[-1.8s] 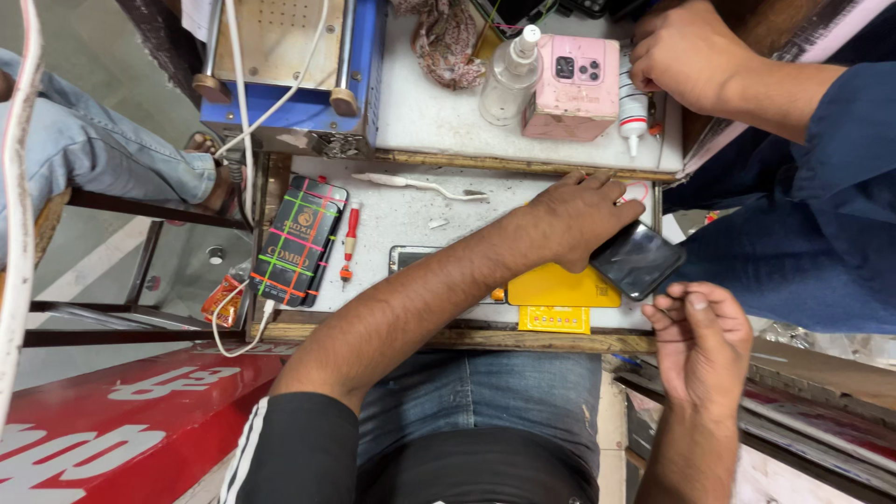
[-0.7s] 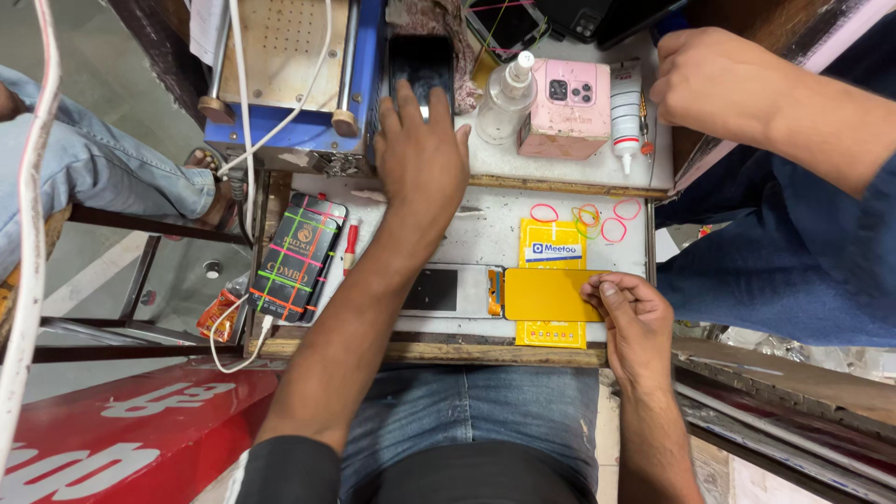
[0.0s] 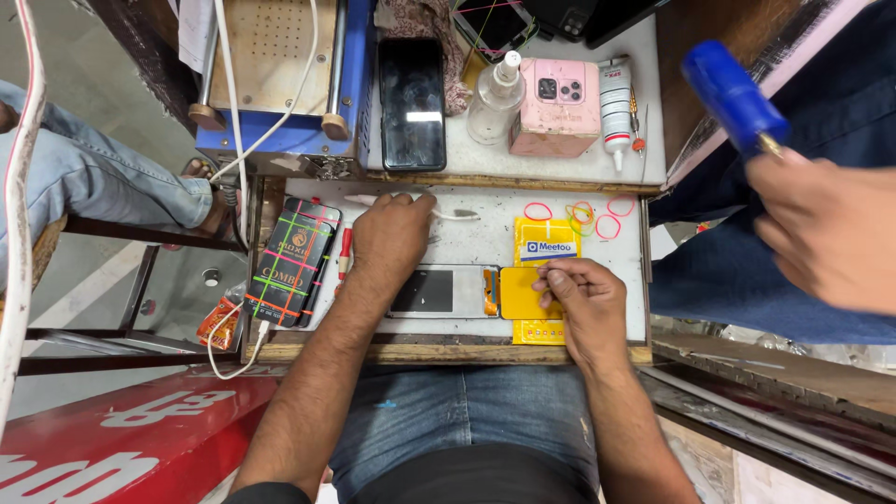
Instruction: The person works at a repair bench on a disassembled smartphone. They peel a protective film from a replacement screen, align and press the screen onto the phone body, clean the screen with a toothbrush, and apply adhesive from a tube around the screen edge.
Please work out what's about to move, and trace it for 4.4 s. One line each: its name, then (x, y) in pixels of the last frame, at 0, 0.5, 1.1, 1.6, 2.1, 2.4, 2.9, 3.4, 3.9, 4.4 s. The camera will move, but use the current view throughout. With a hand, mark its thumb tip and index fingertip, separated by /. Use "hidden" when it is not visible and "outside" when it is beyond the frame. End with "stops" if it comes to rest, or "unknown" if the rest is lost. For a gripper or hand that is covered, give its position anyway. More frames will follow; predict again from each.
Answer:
white toothbrush: (431, 211) (441, 232) (425, 276) (423, 306) (431, 301) (435, 279) (451, 262) (431, 280) stops
left hand: (423, 219)/(428, 203) (445, 239)/(437, 228) (455, 277)/(451, 280) (448, 311)/(444, 313) (464, 301)/(466, 299) (445, 291)/(451, 254) (467, 291)/(474, 245) (475, 279)/(464, 245) (478, 279)/(474, 259) (480, 282)/(479, 270)
right hand: (554, 276)/(549, 266) (534, 262)/(527, 252) (500, 286)/(493, 266) (542, 318)/(537, 299) (488, 307)/(481, 298) (504, 268)/(499, 263) (509, 262)/(506, 259) (506, 264)/(502, 262) (502, 272)/(497, 265) (501, 284)/(499, 273)

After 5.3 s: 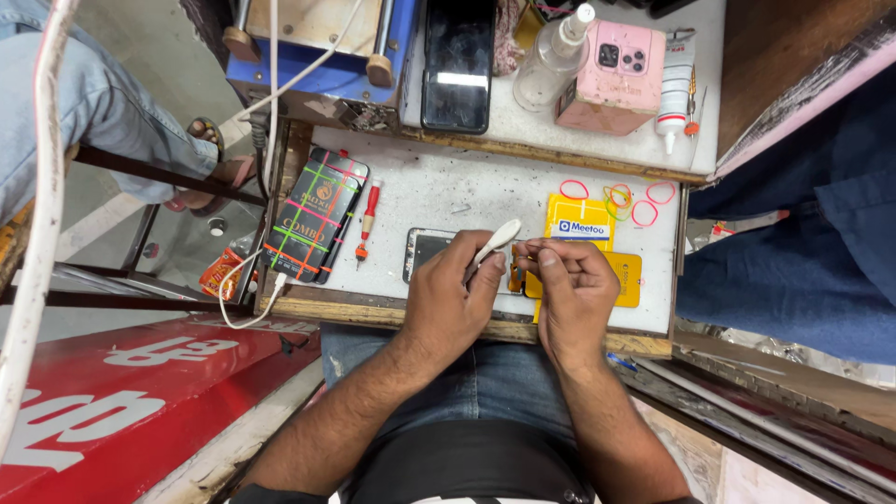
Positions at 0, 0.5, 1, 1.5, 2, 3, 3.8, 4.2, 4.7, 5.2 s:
white toothbrush: (486, 251) (484, 257) (483, 257) (491, 272) (514, 273) (491, 271) (503, 295) (488, 281) (475, 266) (502, 263)
left hand: (500, 257)/(497, 240) (516, 260)/(512, 244) (508, 265)/(503, 240) (495, 274)/(484, 247) (505, 284)/(501, 269) (521, 276)/(518, 255) (491, 296)/(528, 265) (496, 291)/(516, 271) (524, 275)/(530, 266) (509, 271)/(506, 252)
right hand: (547, 256)/(546, 248) (541, 265)/(536, 250) (534, 270)/(533, 258) (544, 268)/(542, 257) (536, 273)/(530, 264) (543, 278)/(542, 261) (525, 293)/(516, 284) (534, 292)/(521, 283) (541, 280)/(546, 269) (559, 270)/(566, 259)

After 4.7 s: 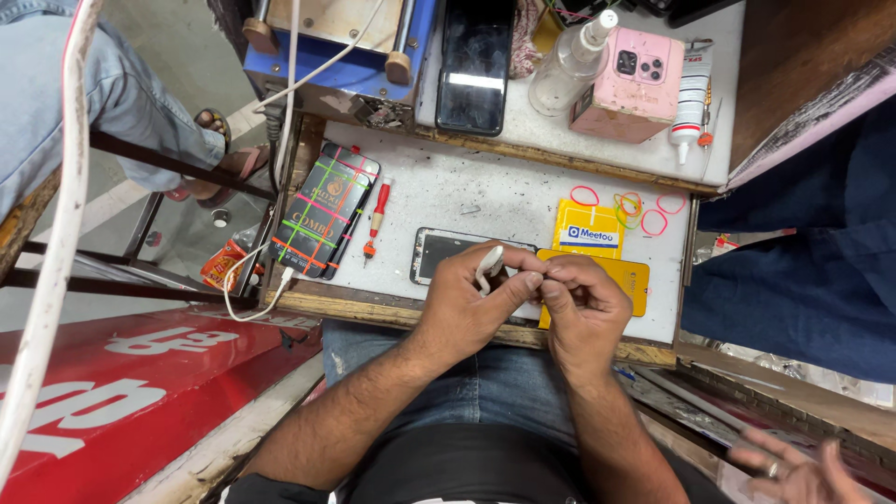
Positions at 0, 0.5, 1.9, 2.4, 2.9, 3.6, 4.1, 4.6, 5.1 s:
white toothbrush: (484, 269) (514, 267) (521, 208) (478, 173) stops
tiny thin phone part: hidden hidden hidden hidden hidden (499, 297) (492, 330) (503, 305) (511, 292)
left hand: (533, 280)/(538, 271) (518, 275)/(517, 255) (505, 221)/(509, 213) (545, 266)/(549, 245) (535, 294)/(536, 278) (482, 302)/(479, 259) (488, 334)/(494, 254) (355, 245)/(346, 202) (465, 290)/(461, 264)
right hand: (548, 285)/(554, 275) (567, 276)/(574, 265) (608, 269)/(607, 263) (607, 268)/(599, 267) (554, 296)/(543, 293) (523, 294)/(512, 288) (503, 328)/(499, 319) (517, 303)/(514, 299) (530, 290)/(524, 286)

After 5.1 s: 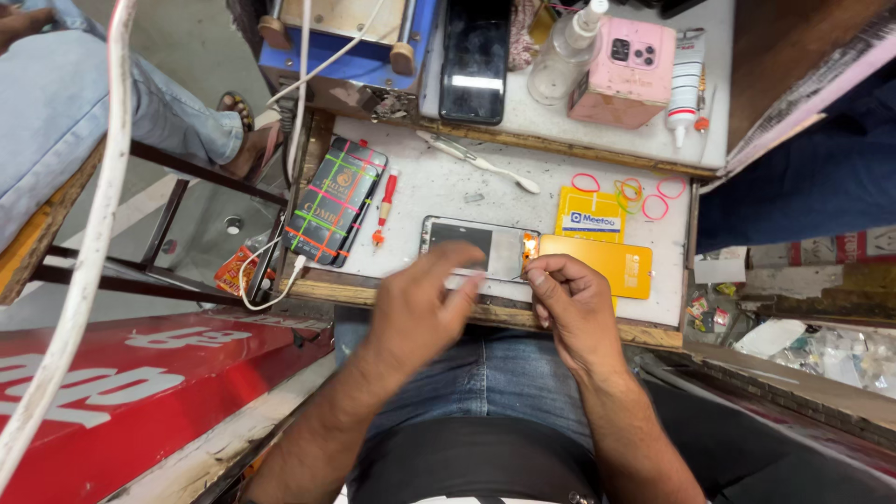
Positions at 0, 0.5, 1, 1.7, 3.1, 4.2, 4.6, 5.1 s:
rubber-banded phones with black COMBO cover: (336, 200) (336, 200) (336, 200) (336, 200) (336, 200) (359, 184) (351, 182) (350, 184)
tiny thin phone part: (517, 277) (504, 279) (492, 278) hidden hidden hidden hidden hidden
left hand: (471, 272)/(466, 247) (495, 288)/(489, 277) (475, 283)/(468, 275) (422, 254)/(413, 258) (394, 265)/(376, 225) (382, 223)/(325, 188) (370, 221)/(310, 174) (363, 217)/(321, 177)
right hand: (535, 274)/(529, 272) (521, 275)/(515, 272) (514, 269)/(500, 265) (452, 263)/(444, 236) (496, 187)/(507, 128) (434, 221)/(405, 184) outside/(821, 316) (681, 178)/(707, 155)

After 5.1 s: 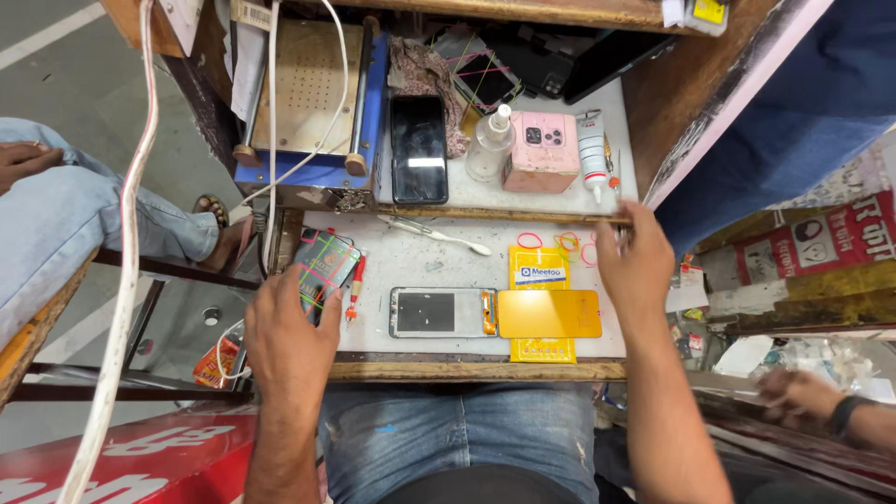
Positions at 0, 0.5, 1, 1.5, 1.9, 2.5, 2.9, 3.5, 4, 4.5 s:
white adhesive tube: (592, 154) (609, 157) (462, 344) (369, 355) (324, 320) (355, 319) (417, 314) (434, 314) (442, 320) (440, 328)
left hand: (335, 297)/(294, 266) (365, 313)/(351, 296) (446, 376)/(434, 310) (374, 359)/(372, 343) (334, 314)/(331, 306) (342, 313)/(353, 305) (404, 315)/(414, 308) (425, 317)/(427, 306) (434, 326)/(437, 312) (444, 352)/(440, 323)
right hand: (608, 227)/(624, 207) (623, 177)/(641, 154) (522, 360)/(514, 334) (438, 358)/(432, 350) (423, 354)/(424, 340) (490, 333)/(475, 327) (483, 336)/(485, 325) (543, 339)/(541, 348) (509, 335)/(515, 334) (559, 324)/(555, 340)

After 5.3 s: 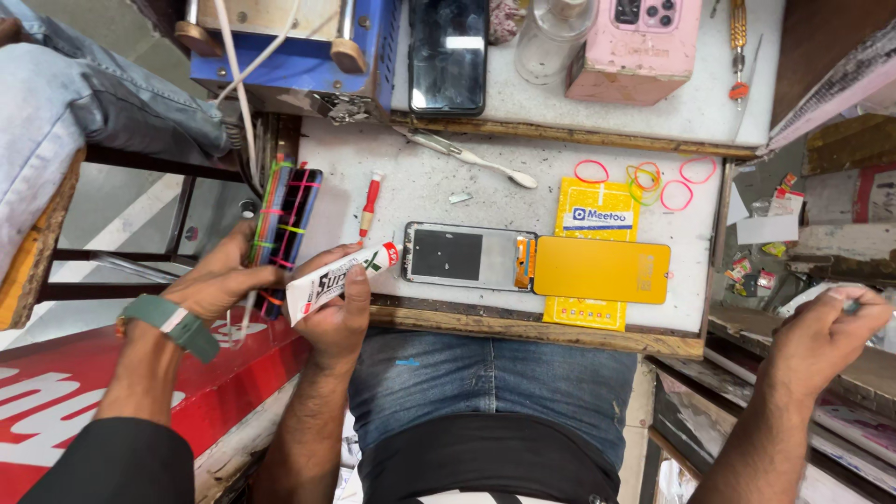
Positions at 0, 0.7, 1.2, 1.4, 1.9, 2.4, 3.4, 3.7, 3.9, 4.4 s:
white adhesive tube: (340, 280) (349, 279) (353, 281) (354, 280) (354, 281) (341, 290) (346, 293) (348, 292) (350, 294) (338, 301)
left hand: (360, 265)/(340, 250) (368, 264)/(349, 251) (369, 264)/(349, 250) (371, 264)/(351, 250) (371, 264)/(350, 251) (359, 276)/(340, 261) (364, 279)/(344, 264) (366, 278)/(346, 263) (368, 281)/(347, 266) (359, 290)/(334, 272)
right hand: (854, 285)/(827, 299) (751, 260)/(734, 289) (711, 266)/(700, 278) (696, 269)/(692, 268) (691, 271)/(695, 248) (651, 282)/(686, 254) (596, 345)/(596, 346) (598, 345)/(606, 344) (595, 334)/(601, 332) (629, 319)/(617, 319)

